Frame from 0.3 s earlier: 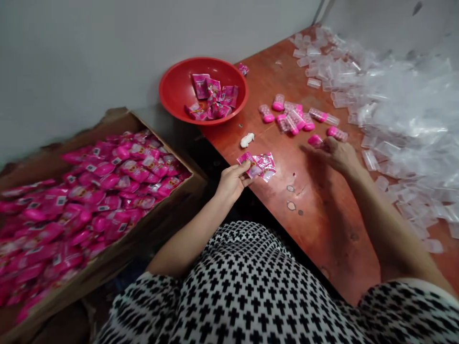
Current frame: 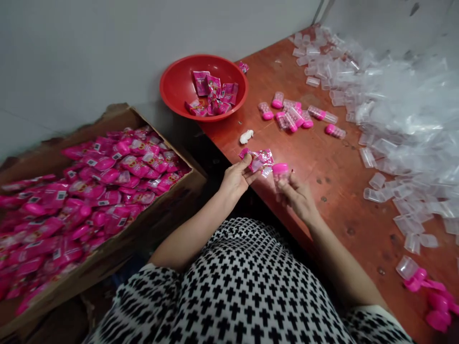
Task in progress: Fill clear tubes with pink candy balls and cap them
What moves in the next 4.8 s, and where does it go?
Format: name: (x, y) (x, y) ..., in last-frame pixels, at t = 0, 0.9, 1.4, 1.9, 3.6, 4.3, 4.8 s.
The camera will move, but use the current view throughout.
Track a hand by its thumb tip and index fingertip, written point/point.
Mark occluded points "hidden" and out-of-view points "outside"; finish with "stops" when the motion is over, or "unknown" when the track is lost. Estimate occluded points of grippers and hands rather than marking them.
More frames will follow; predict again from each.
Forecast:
pink printed wrapper sleeve: (250, 159) (269, 157) (268, 160) (180, 143) hidden hidden hidden
pink-capped candy tube: (280, 174) (278, 177) (274, 176) (184, 148) hidden hidden hidden
pink-capped candy tube: (335, 131) (335, 131) (335, 131) (335, 131) (334, 129) (296, 171) (273, 179)
left hand: (251, 154)/(252, 159) (279, 169)/(272, 175) (277, 170)/(272, 175) (176, 151)/(209, 145) (268, 167)/(265, 169) (258, 160)/(257, 164) (263, 163)/(263, 166)
right hand: (280, 178)/(282, 186) (270, 184)/(270, 192) (278, 184)/(276, 181) (282, 173)/(281, 176) (334, 132)/(333, 128) (296, 172)/(298, 166) (274, 184)/(277, 179)

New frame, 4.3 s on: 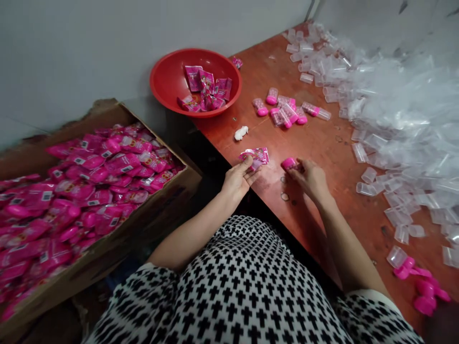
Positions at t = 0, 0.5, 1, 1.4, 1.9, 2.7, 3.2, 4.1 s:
pink printed wrapper sleeve: (250, 158) (252, 160) (263, 156) (267, 157) (262, 161) hidden hidden hidden
pink-capped candy tube: (291, 167) (267, 177) (270, 173) (272, 169) (265, 168) hidden hidden hidden
left hand: (252, 156)/(251, 161) (257, 159)/(257, 162) (270, 162)/(267, 168) (275, 167)/(272, 172) (272, 171)/(270, 175) (257, 158)/(256, 150) (247, 142)/(243, 129) (258, 159)/(261, 156)
right hand: (291, 168)/(293, 162) (268, 180)/(272, 175) unknown

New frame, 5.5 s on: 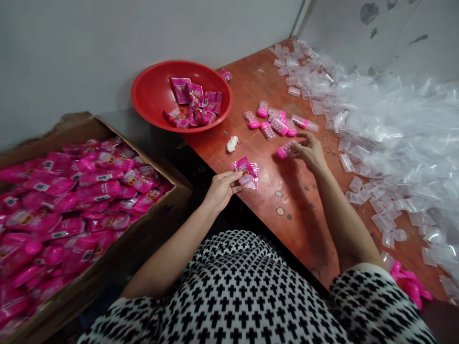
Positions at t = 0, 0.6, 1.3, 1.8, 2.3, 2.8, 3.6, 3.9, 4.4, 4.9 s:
pink printed wrapper sleeve: (243, 170) (242, 174) (249, 175) (258, 174) (268, 172) (270, 175) (255, 178) (248, 185) hidden hidden
pink-capped candy tube: (286, 150) (284, 176) (266, 188) (265, 188) (267, 187) (268, 187) (258, 184) (252, 186) hidden hidden
left hand: (243, 171)/(244, 173) (242, 167)/(243, 168) (247, 167)/(249, 171) (258, 168)/(258, 173) (271, 177)/(268, 183) (274, 180)/(270, 187) (264, 184)/(262, 190) (259, 192)/(259, 196) (253, 182)/(249, 169) (256, 181)/(256, 171)
right hand: (291, 145)/(293, 137) (281, 181)/(288, 180) (269, 192)/(272, 191) (268, 192)/(271, 192) (270, 191)/(272, 191) (272, 188)/(272, 190) (265, 195)/(268, 192) (257, 192)/(262, 193) (273, 179)/(273, 185) (261, 173)/(264, 168)

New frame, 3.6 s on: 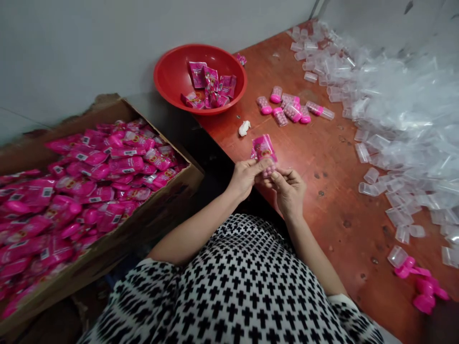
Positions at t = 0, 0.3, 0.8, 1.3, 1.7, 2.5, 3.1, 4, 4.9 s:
pink printed wrapper sleeve: (265, 150) (258, 157) hidden hidden hidden hidden hidden hidden hidden
pink printed wrapper sleeve: hidden hidden (261, 158) (261, 152) (256, 154) (235, 147) (260, 159) (257, 151) (266, 147)
pink-capped candy tube: (280, 117) (280, 117) (280, 117) (280, 117) (280, 117) (281, 115) (265, 146) (265, 170) (271, 166)
left hand: (272, 161)/(270, 168) (267, 168)/(267, 174) (262, 164)/(259, 151) (264, 163)/(265, 154) (256, 157)/(254, 163) (236, 145)/(235, 151) (263, 159)/(261, 164) (259, 149)/(258, 155) (273, 156)/(269, 163)
right hand: (273, 173)/(276, 172) (265, 169)/(270, 172) (282, 159)/(282, 166) (270, 154)/(273, 151) (262, 151)/(270, 145) (279, 117)/(280, 123) (264, 149)/(262, 151) (267, 172)/(264, 178) (269, 171)/(267, 175)

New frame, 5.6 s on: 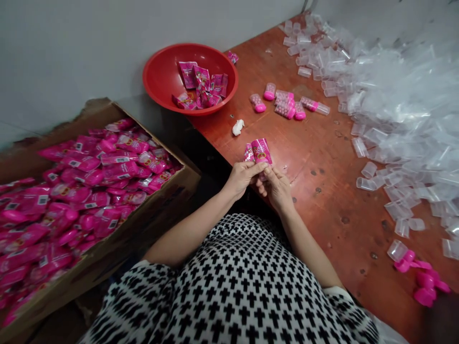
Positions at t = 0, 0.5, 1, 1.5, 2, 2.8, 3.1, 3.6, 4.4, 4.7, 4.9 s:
pink printed wrapper sleeve: (262, 153) (251, 156) hidden hidden hidden hidden hidden hidden hidden hidden hidden
pink printed wrapper sleeve: hidden hidden (256, 158) (259, 151) (258, 150) (244, 150) (249, 154) (246, 155) (252, 154) (254, 154) (251, 151)
pink-capped candy tube: (264, 163) (254, 164) hidden hidden hidden hidden hidden hidden hidden hidden hidden
pink-capped candy tube: (309, 103) (309, 103) (309, 103) (309, 103) (309, 103) (315, 131) (318, 133) (302, 156) (269, 170) (266, 171) (260, 167)
left hand: (270, 164)/(265, 175) (259, 168)/(257, 177) (254, 165)/(250, 151) (266, 167)/(267, 155) (262, 157)/(259, 161) (246, 152)/(246, 154) (250, 152)/(249, 156) (246, 154)/(248, 156) (255, 154)/(254, 160) (255, 153)/(257, 162) (258, 156)/(260, 162)
right hand: (266, 168)/(262, 177) (259, 169)/(263, 171) (277, 162)/(278, 167) (268, 154)/(271, 151) (266, 139)/(269, 138) (316, 132)/(309, 125) (316, 132)/(328, 133) (301, 159)/(300, 153) (269, 171)/(271, 171) (264, 172)/(265, 172) (259, 175)/(264, 170)

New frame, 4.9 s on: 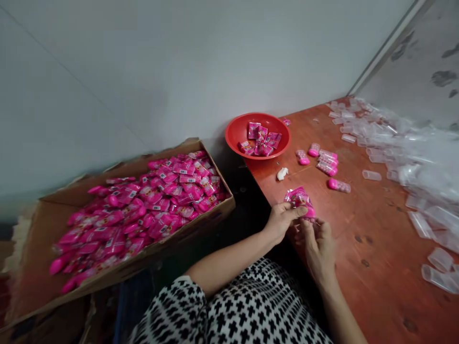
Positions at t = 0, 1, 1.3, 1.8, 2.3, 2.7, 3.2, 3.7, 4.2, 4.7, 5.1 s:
pink printed wrapper sleeve: (299, 200) (292, 200) (293, 201) (254, 189) hidden hidden hidden hidden hidden hidden hidden
pink printed wrapper sleeve: hidden hidden hidden (293, 200) (293, 200) (297, 197) (300, 193) (296, 198) (292, 196) (300, 199) (306, 198)
pink-capped candy tube: (306, 217) (295, 213) (295, 210) (256, 189) hidden hidden hidden hidden hidden hidden hidden
pink-capped candy tube: (339, 185) (339, 185) (339, 185) (339, 185) (339, 185) (339, 185) (339, 185) (335, 186) (335, 195) (305, 220) (305, 216)
left hand: (309, 208)/(307, 212) (298, 206)/(294, 218) (302, 210)/(297, 219) (260, 195)/(267, 197) (292, 204)/(293, 193) (294, 200)/(296, 197) (300, 201)/(300, 206) (297, 199)/(291, 203) (291, 195)/(289, 196) (300, 198)/(297, 202) (310, 204)/(306, 208)
right hand: (304, 224)/(308, 221) (294, 215)/(295, 218) (301, 218)/(302, 219) (283, 210)/(287, 211) (304, 217)/(303, 224) (315, 206)/(314, 210) (302, 195)/(309, 190) (336, 186)/(333, 183) (329, 199)/(332, 204) (306, 223)/(303, 226) (305, 222)/(304, 227)

